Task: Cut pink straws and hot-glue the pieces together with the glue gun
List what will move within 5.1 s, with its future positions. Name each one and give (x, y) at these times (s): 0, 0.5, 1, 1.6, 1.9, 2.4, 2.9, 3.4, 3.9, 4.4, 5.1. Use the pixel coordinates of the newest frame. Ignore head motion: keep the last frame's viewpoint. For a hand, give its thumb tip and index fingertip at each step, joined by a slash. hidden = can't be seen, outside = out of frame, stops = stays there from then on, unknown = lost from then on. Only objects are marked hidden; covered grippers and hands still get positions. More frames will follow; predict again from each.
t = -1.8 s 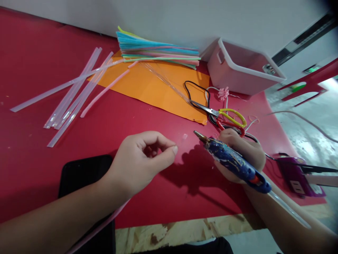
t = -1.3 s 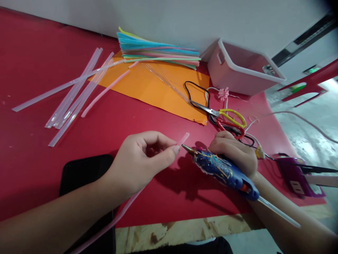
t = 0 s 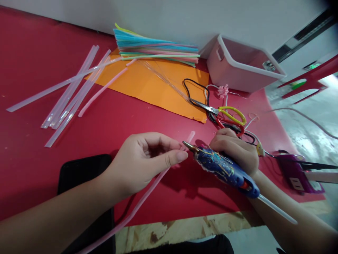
blue hot glue gun: (224, 169) (226, 168) (202, 141) (192, 146) stops
long bent pink straw: (145, 196) (144, 193) (138, 192) (197, 169) (64, 203) (65, 187) (119, 139) (138, 113) (243, 54) (249, 90) (238, 111)
left hand: (189, 155)/(182, 151) (186, 154)/(180, 153) (183, 149)/(177, 152) (182, 171)/(186, 172) (190, 173)/(191, 175) (179, 163)/(176, 164) (187, 169)/(193, 157) (210, 148)/(204, 152) (215, 181)/(210, 181) (204, 158)/(200, 157) (206, 168)/(219, 171)
right hand: (210, 155)/(208, 156) (212, 155)/(209, 156) (204, 149)/(203, 137) (201, 179)/(205, 159) (198, 170)/(203, 169) (202, 168)/(206, 162) (211, 157)/(214, 163) (207, 160)/(210, 167) (212, 161)/(208, 167) (214, 151)/(211, 158) (223, 157)/(217, 163)

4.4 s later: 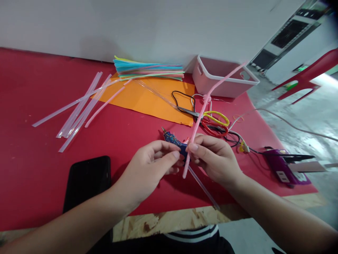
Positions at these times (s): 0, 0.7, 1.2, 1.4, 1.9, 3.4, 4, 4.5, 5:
blue hot glue gun: (176, 143) (176, 143) (176, 143) (176, 143) (181, 150) (198, 156) (205, 157) (181, 155) (181, 155)
long bent pink straw: (206, 99) (200, 114) (199, 93) (204, 97) (166, 69) (184, 89) (183, 114) (170, 91) (172, 134)
left hand: (182, 152)/(180, 152) (183, 159)/(191, 161) (190, 163)/(184, 158) (186, 157)/(181, 158) (160, 136)/(156, 139) (164, 143)/(149, 137) (152, 141)/(147, 141) (125, 114)/(132, 110) (137, 137)/(144, 136)
right hand: (189, 146)/(190, 153) (193, 149)/(192, 155) (183, 147)/(183, 153) (184, 145)/(182, 149) (201, 149)/(185, 141) (194, 150)/(190, 148) (198, 150)/(192, 148) (206, 150)/(191, 150) (188, 139)/(178, 132)

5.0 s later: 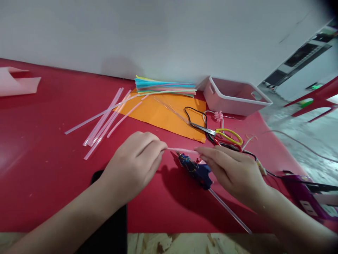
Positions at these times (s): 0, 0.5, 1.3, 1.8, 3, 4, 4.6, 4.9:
blue hot glue gun: (196, 171) (196, 171) (196, 171) (199, 162) (210, 180) (213, 178) (209, 178) (209, 182)
long bent pink straw: (191, 152) (215, 163) (166, 193) (153, 192) (162, 185) stops
left hand: (159, 153)/(165, 151) (131, 135)/(133, 134) (170, 146)/(159, 141) (171, 159)/(163, 153) (177, 169)/(174, 160) stops
right hand: (206, 158)/(196, 150) (213, 161)/(207, 169) (211, 169)/(194, 156) (211, 167)/(201, 157) (203, 180)/(199, 171) (205, 173)/(200, 167) (203, 173)/(199, 167) (202, 175)/(200, 170)

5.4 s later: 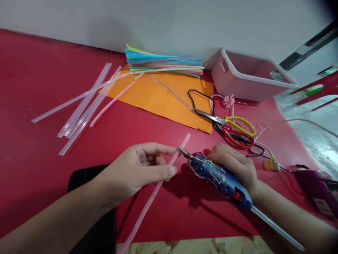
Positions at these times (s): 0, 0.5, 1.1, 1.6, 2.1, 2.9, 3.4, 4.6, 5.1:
blue hot glue gun: (219, 179) (221, 179) (224, 177) (225, 184) (223, 181) (226, 180) (226, 180) (228, 176) (228, 176)
left hand: (180, 169)/(179, 154) (179, 171)/(179, 156) (180, 174)/(180, 155) (180, 174)/(181, 155) (179, 175)/(181, 157) (178, 175)/(182, 155) (180, 177)/(183, 155) (181, 184)/(186, 154) (181, 185)/(186, 153)

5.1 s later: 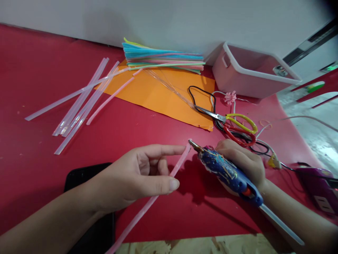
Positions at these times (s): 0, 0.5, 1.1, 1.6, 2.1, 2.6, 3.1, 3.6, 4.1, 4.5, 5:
blue hot glue gun: (230, 175) (251, 149) (253, 158) (253, 155) (254, 152) (249, 170) (231, 182) (232, 179) (233, 177) (235, 176) (237, 176)
long bent pink straw: (153, 199) (152, 203) (148, 212) (153, 219) (151, 206) (155, 196) (155, 193) (151, 197) stops
left hand: (181, 185)/(186, 152) (183, 179)/(182, 158) (186, 186)/(185, 178) (194, 179)/(192, 171) (195, 173)/(189, 159) (190, 158)/(179, 140) (191, 157)/(177, 131) (191, 157)/(178, 133) (190, 156)/(177, 134) (190, 159)/(178, 134) (190, 161)/(179, 133)
right hand: (214, 165)/(212, 162) (213, 154)/(219, 148) (205, 161)/(218, 157) unknown

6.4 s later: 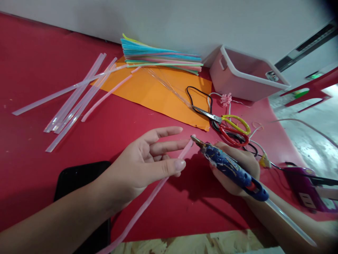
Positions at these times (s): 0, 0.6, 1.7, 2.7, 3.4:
blue hot glue gun: (233, 170) (234, 166) (230, 178) (229, 175) (230, 169)
left hand: (188, 163)/(181, 133) (187, 160)/(180, 134) (190, 161)/(179, 138) stops

